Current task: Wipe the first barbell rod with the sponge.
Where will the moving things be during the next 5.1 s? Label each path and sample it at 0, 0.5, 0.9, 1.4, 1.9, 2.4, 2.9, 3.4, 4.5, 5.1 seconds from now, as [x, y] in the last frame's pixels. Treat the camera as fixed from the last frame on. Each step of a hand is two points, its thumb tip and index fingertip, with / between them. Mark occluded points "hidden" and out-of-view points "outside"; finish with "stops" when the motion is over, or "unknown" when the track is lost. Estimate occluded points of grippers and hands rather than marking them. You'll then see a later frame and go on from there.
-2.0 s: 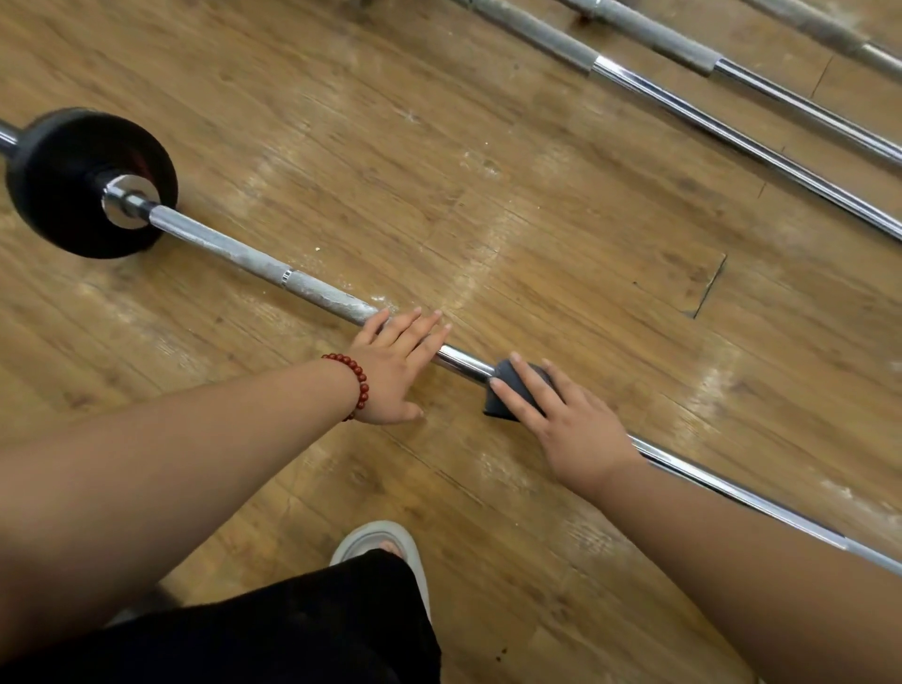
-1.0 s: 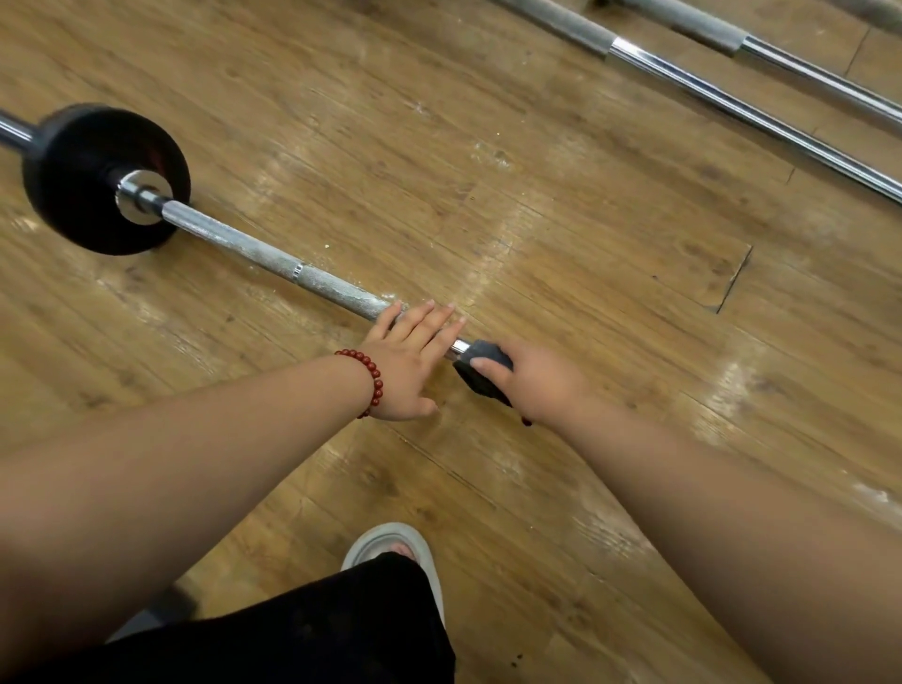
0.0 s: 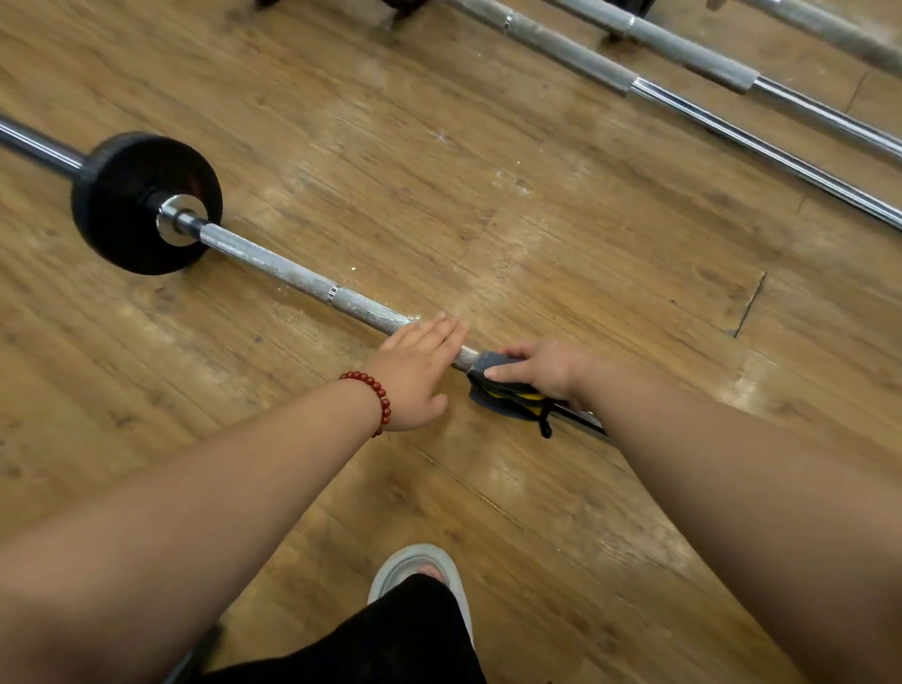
gray and yellow sponge cloth: [507, 388] [475, 375] [485, 383] [447, 359] [442, 362] [429, 350] [428, 349] [427, 354] [434, 358] [408, 306]
left hand: [447, 390]/[466, 315] [402, 384]/[431, 317] [410, 382]/[436, 316] [412, 347]/[403, 281] [399, 327]/[393, 279] [389, 330]/[381, 290] [369, 325]/[376, 293] [367, 330]/[369, 293] [359, 336]/[365, 300] [322, 329]/[329, 274]
right hand: [483, 377]/[482, 369] [485, 381]/[467, 323] [515, 389]/[474, 341] [464, 372]/[439, 320] [466, 373]/[424, 315] [432, 343]/[415, 297] [423, 337]/[407, 325] [398, 305]/[406, 336] [409, 359]/[412, 345] [399, 344]/[356, 303]

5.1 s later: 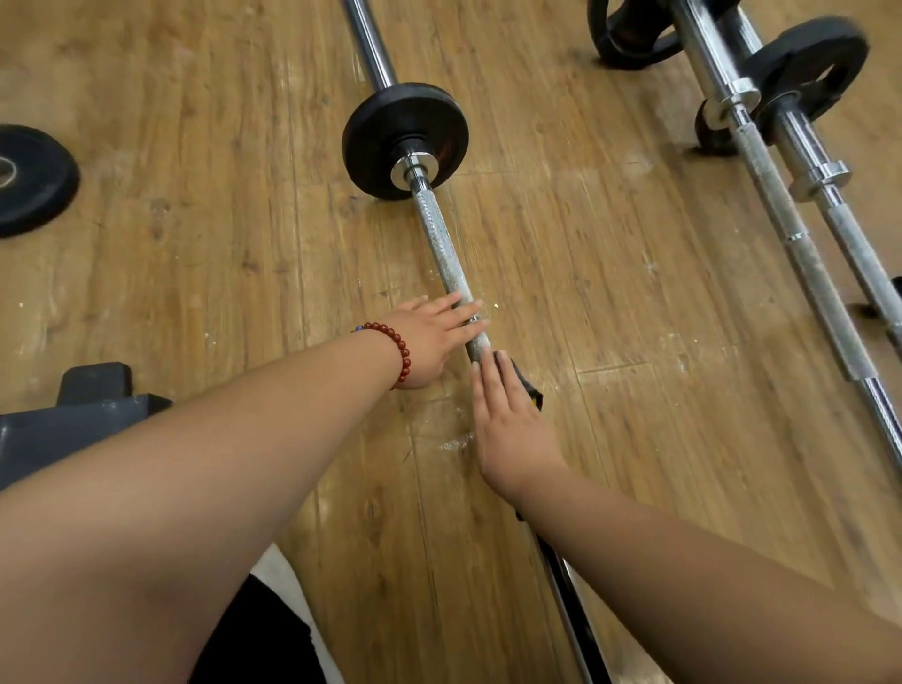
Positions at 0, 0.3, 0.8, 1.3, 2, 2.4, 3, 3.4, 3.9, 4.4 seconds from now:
gray and yellow sponge cloth: [524, 394] [522, 396] [518, 397] [516, 378] [503, 418] [514, 439] [505, 413] [495, 395] [482, 354] [479, 342]
left hand: [443, 346]/[486, 311] [444, 351]/[486, 316] [468, 335]/[492, 304] [469, 318]/[497, 307] [472, 313]/[497, 294] [478, 306]/[500, 292] [476, 305]/[497, 292] [462, 289]/[486, 270] [459, 290]/[479, 279] [461, 291]/[478, 278]
right hand: [490, 414]/[488, 355] [491, 460]/[477, 392] [484, 446]/[469, 393] [484, 429]/[477, 380] [481, 429]/[503, 390] [501, 383]/[494, 400] [482, 359]/[479, 372] [470, 343]/[471, 361] [454, 303]/[456, 327] [457, 299]/[458, 309]

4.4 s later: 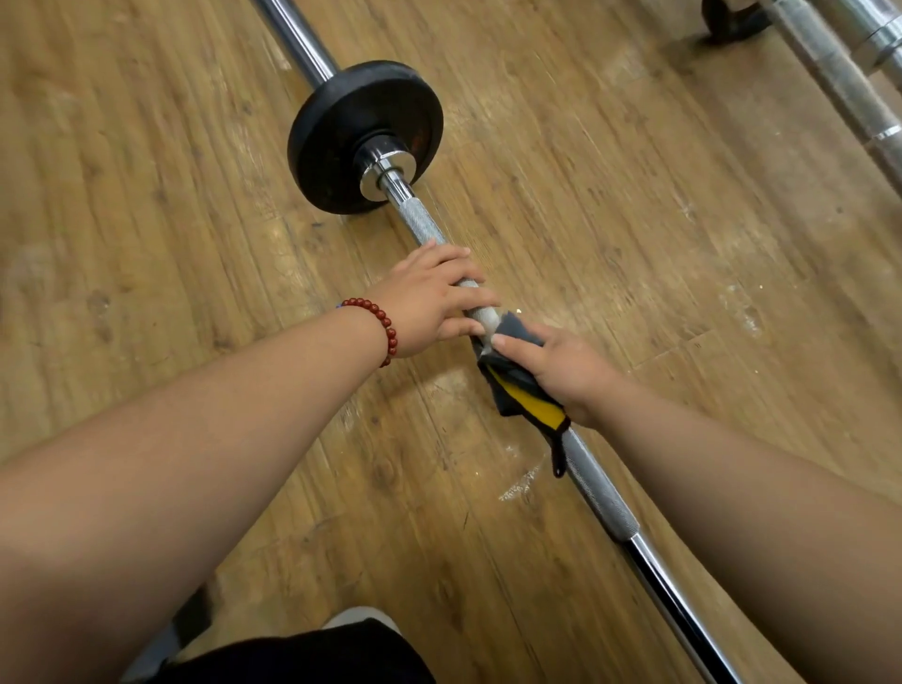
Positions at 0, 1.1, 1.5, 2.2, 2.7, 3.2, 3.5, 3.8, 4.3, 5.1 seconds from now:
gray and yellow sponge cloth: [521, 384] [497, 344] [505, 358] [493, 337] [528, 394] [524, 382] [522, 379] [490, 310] [486, 300] [406, 219]
left hand: [483, 323]/[497, 296] [454, 295]/[469, 259] [456, 294]/[473, 256] [456, 284]/[477, 249] [452, 286]/[476, 249] [457, 283]/[478, 247] [457, 281]/[479, 248] [451, 274]/[485, 235] [459, 220]/[483, 187] [364, 114]/[350, 40]
right hand: [483, 339]/[484, 344] [478, 363]/[502, 300] [499, 394]/[511, 315] [481, 355]/[495, 284] [507, 328]/[479, 361] [499, 316]/[473, 353] [478, 368]/[487, 366] [457, 322]/[481, 295] [465, 317]/[484, 295] [400, 232]/[397, 143]

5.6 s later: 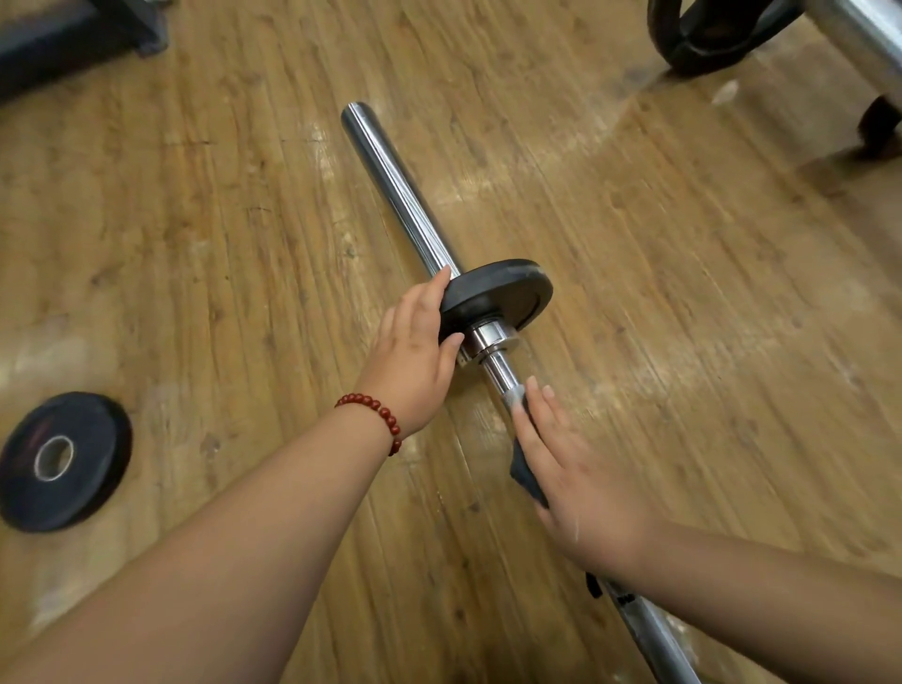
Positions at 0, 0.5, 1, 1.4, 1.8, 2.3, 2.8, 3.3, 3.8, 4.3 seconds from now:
gray and yellow sponge cloth: [527, 472] [521, 420] [536, 437] [531, 429] [530, 434] [533, 446] [520, 423] [477, 367] [483, 364] [493, 367]
left hand: [455, 327]/[440, 260] [458, 333]/[438, 265] [453, 294]/[448, 280] [446, 301]/[440, 284] [446, 299]/[441, 281] [446, 300]/[440, 283] [442, 301]/[439, 281] [442, 300]/[439, 281] [444, 299]/[441, 282] [450, 295]/[447, 281]
right hand: [529, 486]/[520, 392] [497, 422]/[543, 349] [517, 371]/[488, 409] [530, 340]/[481, 398] [483, 374]/[486, 387] [490, 398]/[488, 409] [457, 363]/[482, 369] [457, 388]/[486, 314] [480, 414]/[469, 340] [465, 348]/[510, 299]

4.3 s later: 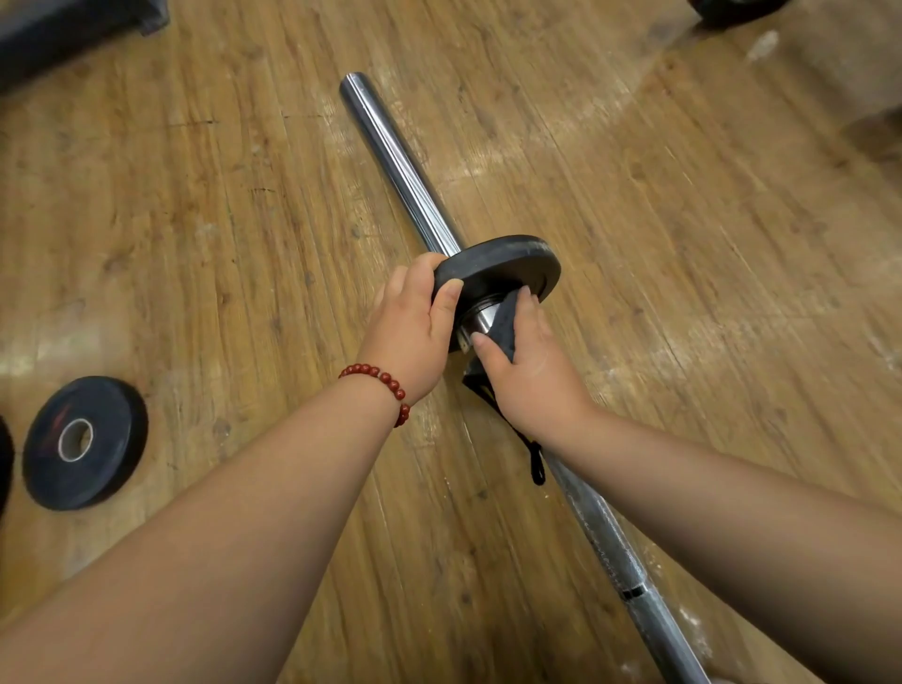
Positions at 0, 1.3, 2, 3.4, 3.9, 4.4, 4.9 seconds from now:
gray and yellow sponge cloth: [499, 353] [482, 382] [495, 403] [526, 242] [468, 166] [441, 232] [445, 231]
left hand: [451, 276]/[450, 262] [447, 275]/[447, 266] [450, 276]/[450, 259] [446, 264]/[450, 256] [345, 209]/[354, 193] [382, 203]/[397, 171] [385, 175]/[409, 142]
right hand: [468, 333]/[517, 280] [485, 395]/[476, 333] [498, 418]/[482, 367] [530, 258]/[501, 199] [521, 194]/[455, 132] [472, 246]/[412, 231] [460, 255]/[425, 260]

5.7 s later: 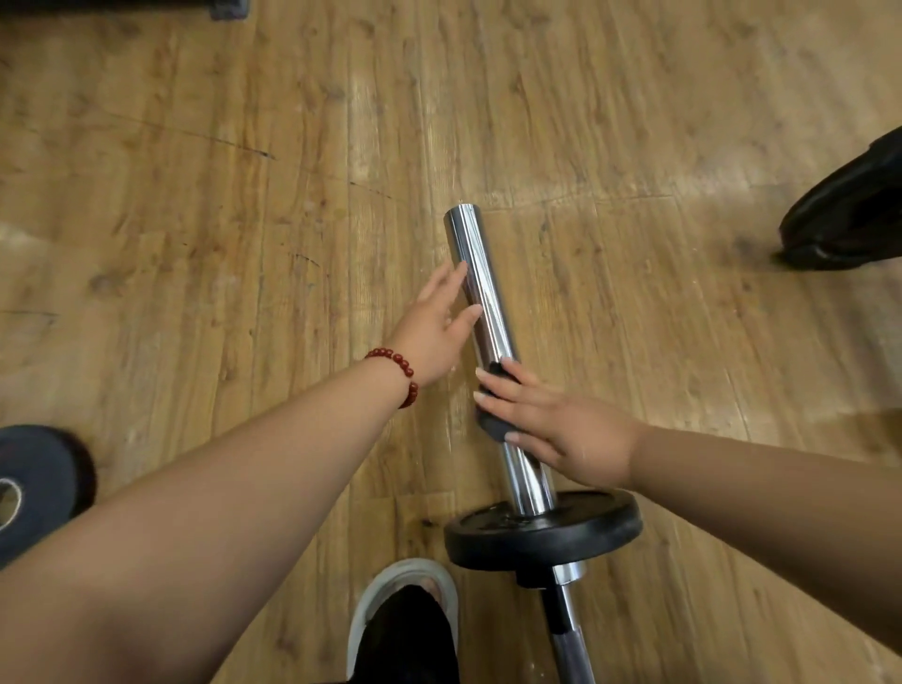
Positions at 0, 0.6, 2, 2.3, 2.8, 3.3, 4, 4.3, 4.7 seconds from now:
gray and yellow sponge cloth: [498, 405] [528, 367] [512, 403] [484, 305] [477, 301] [446, 312] [454, 288] [474, 393] [465, 393]
left hand: [479, 304]/[470, 259] [503, 292]/[468, 277] [471, 326]/[460, 325] [471, 336]/[448, 332] [457, 333]/[437, 341] [434, 423]/[442, 446] [439, 503]/[398, 508] [466, 513]/[411, 514] [460, 530]/[413, 534]
right hand: [505, 426]/[475, 384] [513, 329]/[505, 314] [499, 355]/[502, 339] [475, 260]/[478, 247] [464, 274]/[469, 252] [436, 339]/[405, 307] [446, 360]/[446, 367] [477, 413]/[451, 442] [473, 431]/[468, 435]

